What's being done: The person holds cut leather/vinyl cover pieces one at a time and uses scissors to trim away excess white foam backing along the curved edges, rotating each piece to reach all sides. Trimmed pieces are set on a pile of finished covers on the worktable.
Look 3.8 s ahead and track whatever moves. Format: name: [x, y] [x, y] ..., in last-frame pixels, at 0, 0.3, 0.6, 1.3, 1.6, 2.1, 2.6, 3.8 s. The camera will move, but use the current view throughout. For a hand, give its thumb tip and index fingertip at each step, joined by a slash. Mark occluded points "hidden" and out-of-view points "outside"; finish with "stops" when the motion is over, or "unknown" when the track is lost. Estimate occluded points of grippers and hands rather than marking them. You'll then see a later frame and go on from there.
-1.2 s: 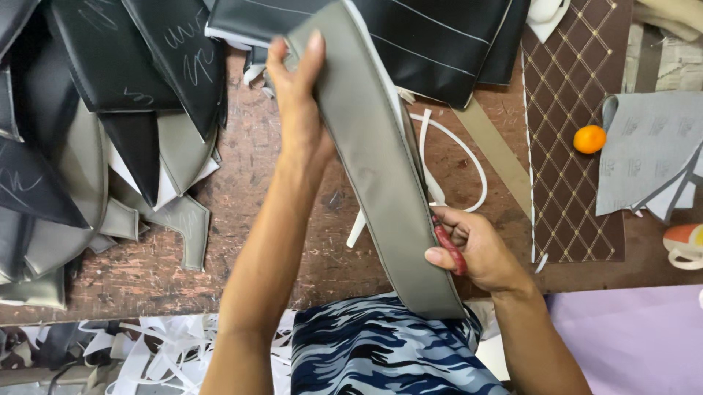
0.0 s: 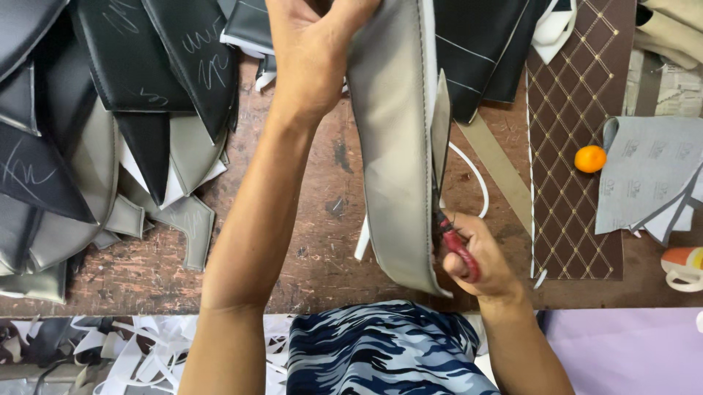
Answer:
long gray leather cover piece: [393, 121] [396, 120] [399, 111] [415, 127] [412, 133] [409, 140] [416, 159] [413, 187]
red-handled scissors: [443, 203] [444, 199] [446, 194] [455, 192] [449, 194] [454, 196] [457, 192] [457, 181]
left hand: outside/[367, 3] [385, 3]/outside [397, 34]/outside [417, 89]/outside [423, 79]/outside [427, 33]/outside [442, 65]/outside [439, 77]/outside
right hand: [453, 267]/[420, 222] [441, 255]/[419, 221] [444, 249]/[418, 213] [448, 243]/[424, 210] [435, 248]/[424, 206] [462, 268]/[422, 223] [448, 257]/[435, 215] [452, 238]/[421, 204]

